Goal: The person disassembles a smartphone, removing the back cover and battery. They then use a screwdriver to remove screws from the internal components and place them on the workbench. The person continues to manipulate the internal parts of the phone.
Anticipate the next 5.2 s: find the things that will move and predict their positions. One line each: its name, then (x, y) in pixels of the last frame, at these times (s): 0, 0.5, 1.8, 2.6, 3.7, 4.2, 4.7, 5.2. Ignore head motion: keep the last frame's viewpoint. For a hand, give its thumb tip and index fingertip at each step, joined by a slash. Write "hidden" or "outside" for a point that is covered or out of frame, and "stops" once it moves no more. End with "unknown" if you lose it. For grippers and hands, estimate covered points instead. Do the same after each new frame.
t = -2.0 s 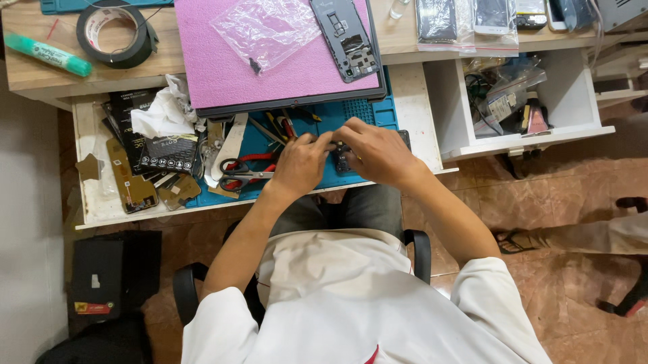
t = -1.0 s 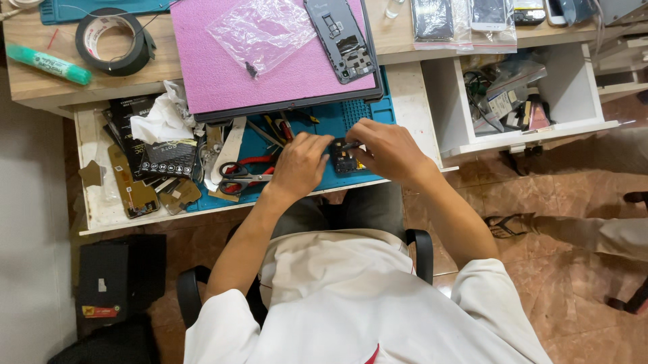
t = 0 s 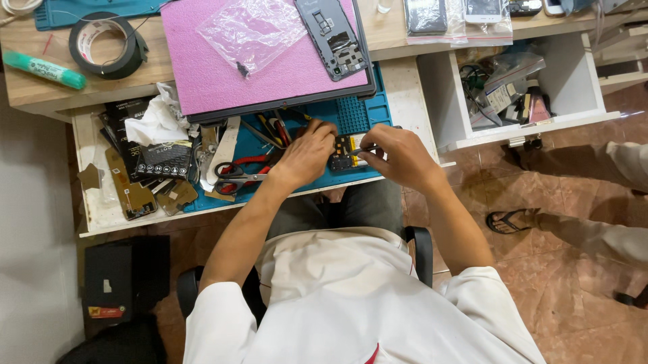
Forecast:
small precision screwdriver with red cap: (369, 149) (365, 154) hidden hidden hidden (340, 152) (359, 153) (375, 150)
left hand: (335, 149)/(329, 148) (322, 140)/(319, 145) (325, 17)/(320, 8) (315, 155)/(323, 139) (322, 162)/(328, 144) (328, 162)/(329, 156) (335, 166)/(333, 155) (336, 158)/(336, 157)
right hand: (364, 154)/(363, 149) (359, 156)/(359, 153) (330, 157)/(352, 144) (350, 154)/(342, 145) (346, 151)/(347, 149) (349, 157)/(346, 149) (360, 157)/(360, 149) (372, 151)/(371, 147)

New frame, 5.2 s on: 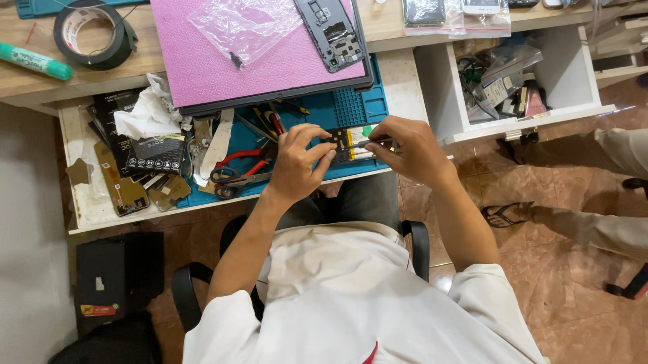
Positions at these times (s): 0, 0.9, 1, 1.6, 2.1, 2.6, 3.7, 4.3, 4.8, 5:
small precision screwdriver with red cap: (373, 143) hidden hidden hidden hidden hidden hidden hidden (346, 160) (352, 159)
left hand: (333, 151)/(333, 150) (326, 145)/(321, 155) (321, 143)/(313, 157) (312, 18)/(306, 20) (323, 3)/outside (318, 116)/(325, 94) (329, 176)/(330, 161) stops
right hand: (370, 144)/(369, 139) (353, 161)/(355, 162) (349, 161)/(348, 163) (335, 167)/(347, 149) (326, 163)/(346, 149) (343, 161)/(346, 145) (348, 160)/(343, 151) (348, 158)/(350, 152) (350, 163)/(344, 154) (352, 161)/(351, 155)

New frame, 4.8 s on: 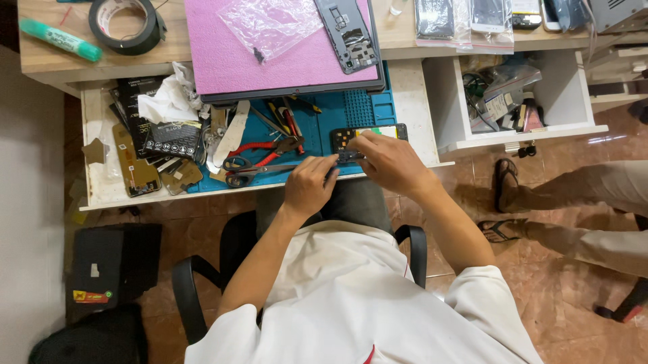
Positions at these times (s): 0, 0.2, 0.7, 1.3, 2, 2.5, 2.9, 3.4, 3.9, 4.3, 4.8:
small precision screwdriver with red cap: (355, 156) (361, 156) (384, 151) (385, 152) (363, 168) (378, 166) (380, 156) (369, 121) (390, 112) (386, 152) (380, 158)
left hand: (337, 170)/(338, 157) (337, 170)/(338, 157) (339, 170)/(341, 152) (342, 155)/(347, 156) (345, 155)/(348, 157) (357, 162)/(361, 167) (352, 147)/(359, 156) (335, 12)/(330, 16) (329, 4)/(328, 11) (301, 38)/(311, 36) (313, 131)/(306, 137)
right hand: (359, 159)/(355, 150) (360, 158)/(361, 152) (377, 153)/(382, 146) (383, 149)/(390, 145) (364, 174)/(360, 162) (362, 166)/(364, 162) (372, 153)/(372, 160) (370, 128)/(365, 116) (394, 122)/(390, 103) (381, 155)/(380, 148) (374, 161)/(372, 155)

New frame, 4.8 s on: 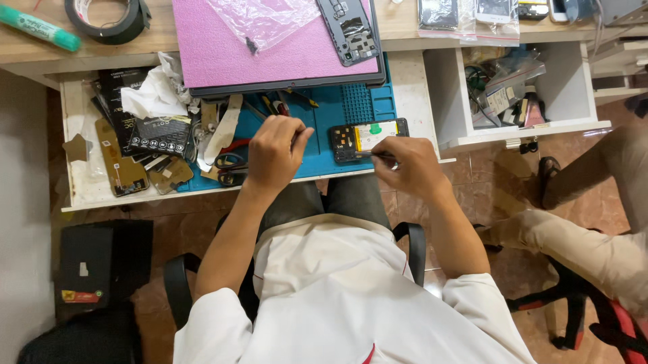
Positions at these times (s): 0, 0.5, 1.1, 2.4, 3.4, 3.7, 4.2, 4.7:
small precision screwdriver with red cap: (381, 156) (372, 157) (366, 159) hidden hidden hidden (355, 150) (360, 146)
left hand: (311, 127)/(303, 133) (316, 160)/(324, 158) (320, 161)/(327, 160) (325, 167)/(325, 152) (323, 158)/(325, 154) (324, 160)/(327, 154) (330, 162)/(330, 148) (331, 160)/(324, 169)
right hand: (374, 158)/(373, 153) (367, 161)/(366, 155) (361, 161)/(362, 156) (345, 151)/(343, 145) (350, 157)/(337, 144) (347, 157)/(347, 142) (357, 154)/(355, 149) (356, 149)/(359, 145)

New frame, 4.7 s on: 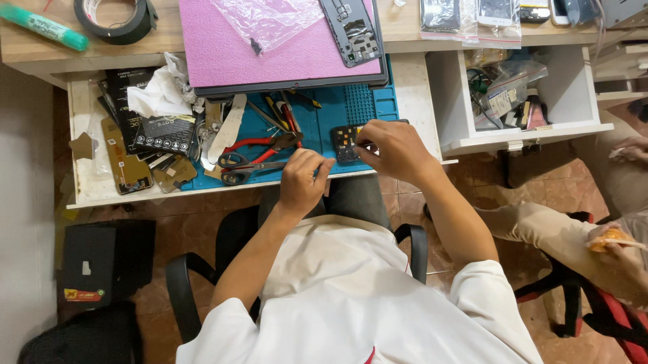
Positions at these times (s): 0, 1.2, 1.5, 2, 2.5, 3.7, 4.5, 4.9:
left hand: (334, 159)/(327, 168) (320, 141)/(322, 127) (336, 41)/(341, 14) outside (328, 91)/(330, 72) (334, 156)/(336, 140) stops
right hand: (359, 148)/(362, 144) (346, 144)/(336, 141) (341, 147)/(349, 134) (335, 144)/(348, 137) (349, 148)/(340, 132) (349, 154)/(341, 141) (352, 152)/(348, 137) (361, 149)/(359, 142)

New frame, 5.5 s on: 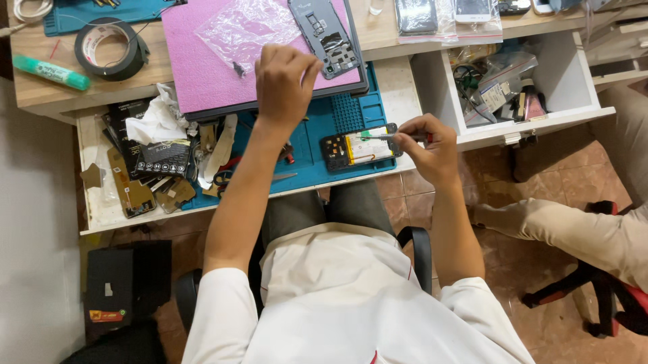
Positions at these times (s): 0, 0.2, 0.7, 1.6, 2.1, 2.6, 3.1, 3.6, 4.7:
opened black smartphone with exposed battery: (360, 148) (360, 148) (360, 148) (359, 150) (350, 167) (351, 173) (351, 172) (349, 170) (324, 166)
small precision screwdriver with red cap: (397, 136) (400, 136) (361, 108) (357, 113) stops
left hand: (321, 63)/(313, 64) (319, 28)/(316, 28) (298, 85)/(299, 79) (310, 163)/(310, 157) (307, 178)/(313, 160) (308, 185)/(314, 163) (309, 183)/(312, 163) (307, 178)/(314, 161) (306, 174)/(319, 141)
right hand: (394, 135)/(402, 132) (392, 137)/(399, 131) (361, 109)/(364, 109) (370, 166)/(358, 133) (362, 191)/(355, 142) (359, 196)/(358, 160) (356, 193)/(356, 165) (356, 189)/(355, 163) (336, 192)/(337, 181)

